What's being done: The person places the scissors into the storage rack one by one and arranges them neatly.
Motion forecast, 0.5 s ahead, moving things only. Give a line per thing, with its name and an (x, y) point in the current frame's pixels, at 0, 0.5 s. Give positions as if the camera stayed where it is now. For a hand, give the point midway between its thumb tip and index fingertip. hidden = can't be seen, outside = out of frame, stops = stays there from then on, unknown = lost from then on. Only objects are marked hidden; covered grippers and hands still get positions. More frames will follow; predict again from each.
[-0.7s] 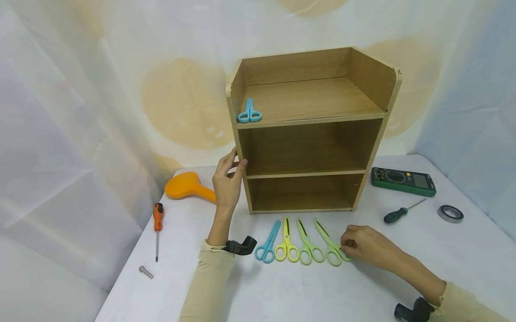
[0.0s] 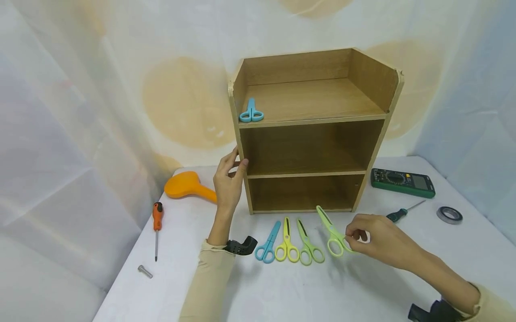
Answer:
light green scissors: (333, 233) (327, 204)
right hand: (350, 242) (347, 215)

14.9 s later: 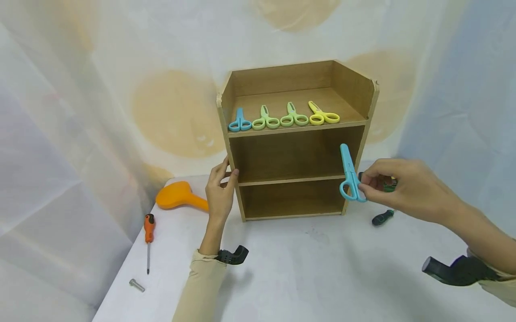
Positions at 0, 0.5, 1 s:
blue scissors: (351, 177) (357, 133) (357, 116)
right hand: (364, 193) (370, 146) (373, 113)

